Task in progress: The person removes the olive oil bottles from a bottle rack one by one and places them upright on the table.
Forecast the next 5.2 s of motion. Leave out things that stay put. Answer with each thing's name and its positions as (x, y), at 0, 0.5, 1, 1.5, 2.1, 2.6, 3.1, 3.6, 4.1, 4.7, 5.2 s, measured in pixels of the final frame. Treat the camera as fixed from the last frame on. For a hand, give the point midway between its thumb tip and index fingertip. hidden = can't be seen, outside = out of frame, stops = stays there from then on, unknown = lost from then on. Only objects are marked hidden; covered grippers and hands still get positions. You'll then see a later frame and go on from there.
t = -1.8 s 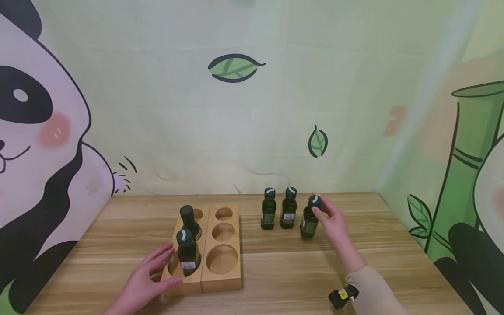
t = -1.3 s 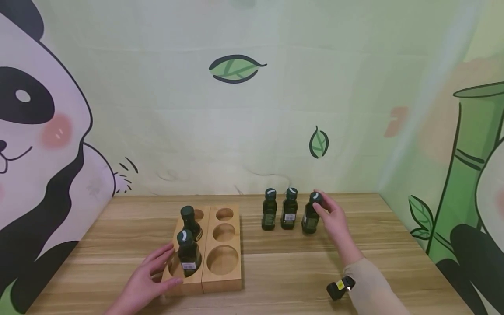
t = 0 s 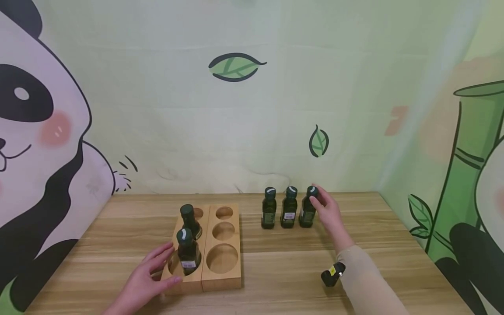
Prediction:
right hand: (305, 187) (308, 196) (309, 204) (304, 210) (290, 217) (271, 221) (247, 225) (225, 227) (201, 232) (188, 231) (186, 229)

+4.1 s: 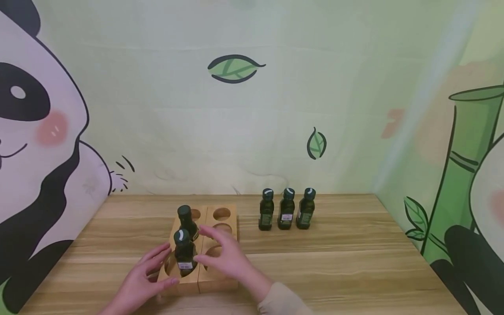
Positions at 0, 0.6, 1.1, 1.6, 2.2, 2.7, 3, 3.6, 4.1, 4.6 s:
dark green olive oil bottle: (184, 254) (184, 254) (184, 253) (184, 254) (187, 243) (214, 231) (230, 228) (255, 226) (265, 230) (268, 233)
right hand: (198, 233) (185, 232) (183, 230) (181, 232) (189, 220) (215, 208) (230, 204) (253, 205) (262, 209) (265, 211)

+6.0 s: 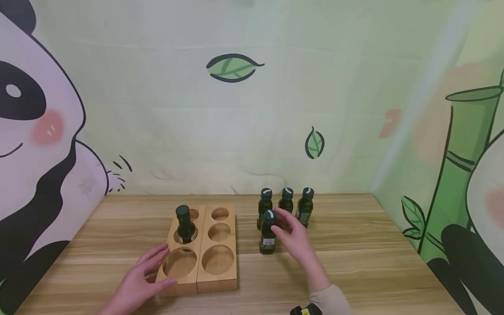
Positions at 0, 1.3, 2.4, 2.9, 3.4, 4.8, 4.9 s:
right hand: (268, 212) (267, 225) (224, 232) (210, 228) (199, 221) (186, 206) (185, 207)

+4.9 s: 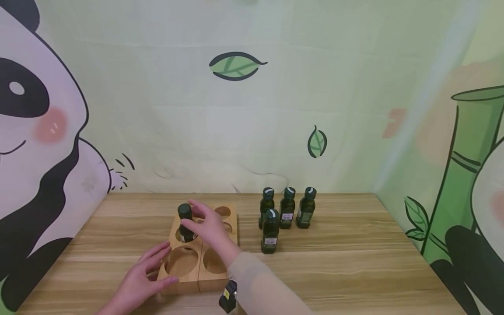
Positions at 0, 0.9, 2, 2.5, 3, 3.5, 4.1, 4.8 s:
dark olive oil bottle with plain cap: (187, 223) (187, 223) (194, 220) (213, 226) (235, 234) (264, 242) (293, 235) (293, 232)
right hand: (187, 205) (186, 205) (194, 198) (213, 204) (236, 211) (263, 218) (288, 214) (287, 210)

